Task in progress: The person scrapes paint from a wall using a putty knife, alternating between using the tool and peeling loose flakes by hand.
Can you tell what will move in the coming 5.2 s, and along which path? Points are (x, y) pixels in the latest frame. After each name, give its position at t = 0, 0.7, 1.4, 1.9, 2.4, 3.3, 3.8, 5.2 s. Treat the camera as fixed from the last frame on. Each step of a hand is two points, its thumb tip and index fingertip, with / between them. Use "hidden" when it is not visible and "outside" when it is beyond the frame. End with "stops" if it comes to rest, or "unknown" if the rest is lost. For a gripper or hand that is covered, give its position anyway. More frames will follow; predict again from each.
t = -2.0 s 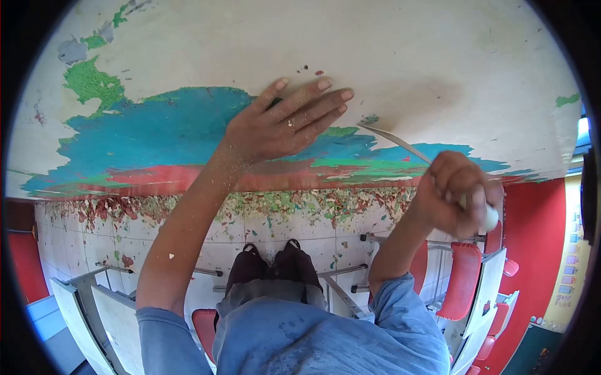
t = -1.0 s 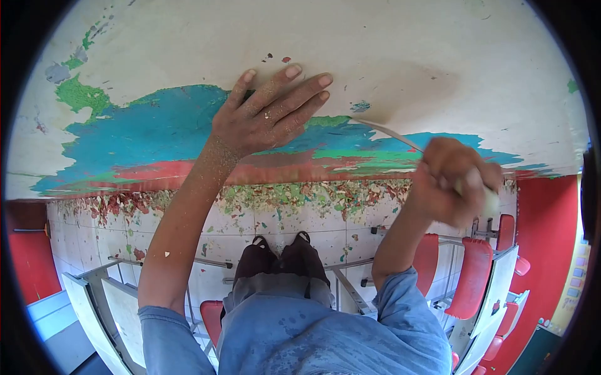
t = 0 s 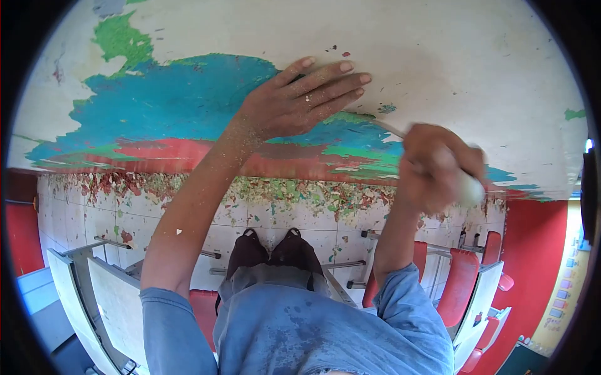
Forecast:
putty knife with pale handle: (401, 135) (350, 132) (348, 122) (321, 125) (341, 123) (385, 114) (366, 105) (337, 86)
left hand: (329, 99)/(355, 90) (293, 97)/(314, 84) (251, 96)/(254, 69) (252, 92)/(258, 67) (252, 94)/(258, 69) (259, 95)/(256, 67) (259, 96)/(256, 70) (254, 91)/(250, 65)
right hand: (445, 154)/(446, 166) (397, 155)/(397, 165) (432, 148)/(415, 163) (416, 178)/(400, 183) (431, 165)/(409, 174) (512, 171)/(484, 184) (494, 146)/(463, 164) (497, 122)/(460, 131)

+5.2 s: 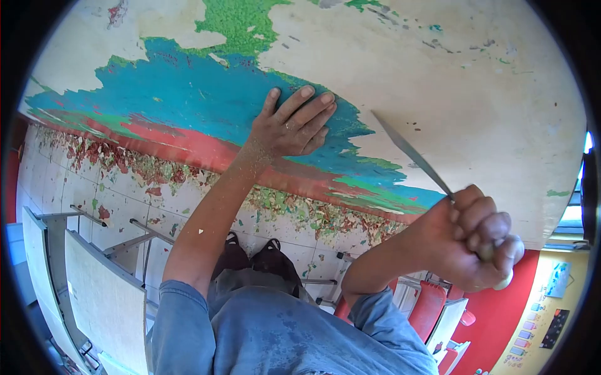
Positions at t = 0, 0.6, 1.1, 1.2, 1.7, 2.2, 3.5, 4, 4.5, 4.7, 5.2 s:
putty knife with pale handle: (439, 181) (437, 174) (442, 164) (424, 151) (438, 164) (440, 169) (431, 173) (437, 185) (422, 178) (422, 182) (439, 186)
left hand: (322, 124)/(333, 102) (322, 126)/(332, 105) (295, 92)/(295, 54) (291, 91)/(292, 55) (293, 93)/(298, 60) (296, 98)/(305, 66) (295, 100)/(308, 70) (298, 96)/(312, 69) (299, 100)/(312, 71) (301, 100)/(319, 76) (301, 115)/(325, 106)
right hand: (505, 230)/(489, 229) (515, 240)/(499, 241) (533, 230)/(513, 228) (521, 212)/(496, 207) (525, 233)/(506, 235) (524, 230)/(508, 235) (508, 227)/(484, 216) (493, 245)/(475, 252) (481, 238)/(470, 239) (480, 236)/(461, 246) (496, 234)/(476, 246)

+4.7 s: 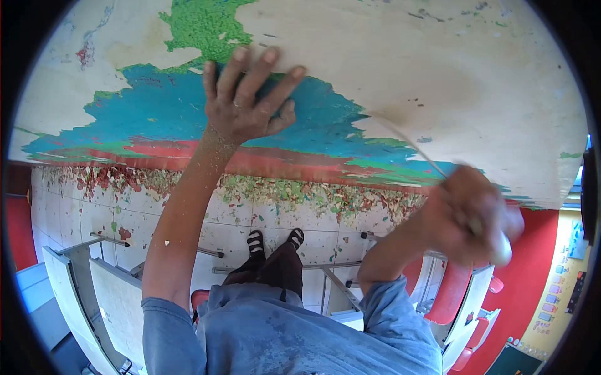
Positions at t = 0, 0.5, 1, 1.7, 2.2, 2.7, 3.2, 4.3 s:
putty knife with pale handle: (432, 163) (450, 166) (446, 164) (450, 170) (432, 159) (441, 168) stops
left hand: (293, 94)/(307, 67) (297, 109)/(320, 96) (295, 110)/(320, 95) (297, 108)/(317, 92) (297, 113)/(314, 96) (295, 112)/(313, 96) unknown
right hand: (497, 217)/(479, 227) (514, 213)/(494, 225) (496, 189)/(486, 196) (457, 190)/(473, 187) (474, 207)/(471, 206) (475, 210)/(475, 211) (477, 207)/(474, 209) (461, 206)/(465, 204)

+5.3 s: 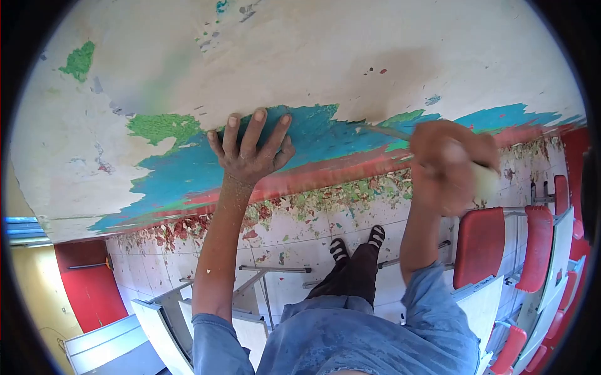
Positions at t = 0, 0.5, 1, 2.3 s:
putty knife with pale handle: (404, 137) (419, 140) (420, 199) (392, 348)
left hand: (285, 136)/(291, 119) (285, 133)/(289, 115) (285, 137)/(286, 117) (166, 181)/(150, 171)
right hand: (440, 158)/(444, 148) (449, 169)/(457, 169) (402, 186)/(410, 193) (437, 347)/(442, 343)

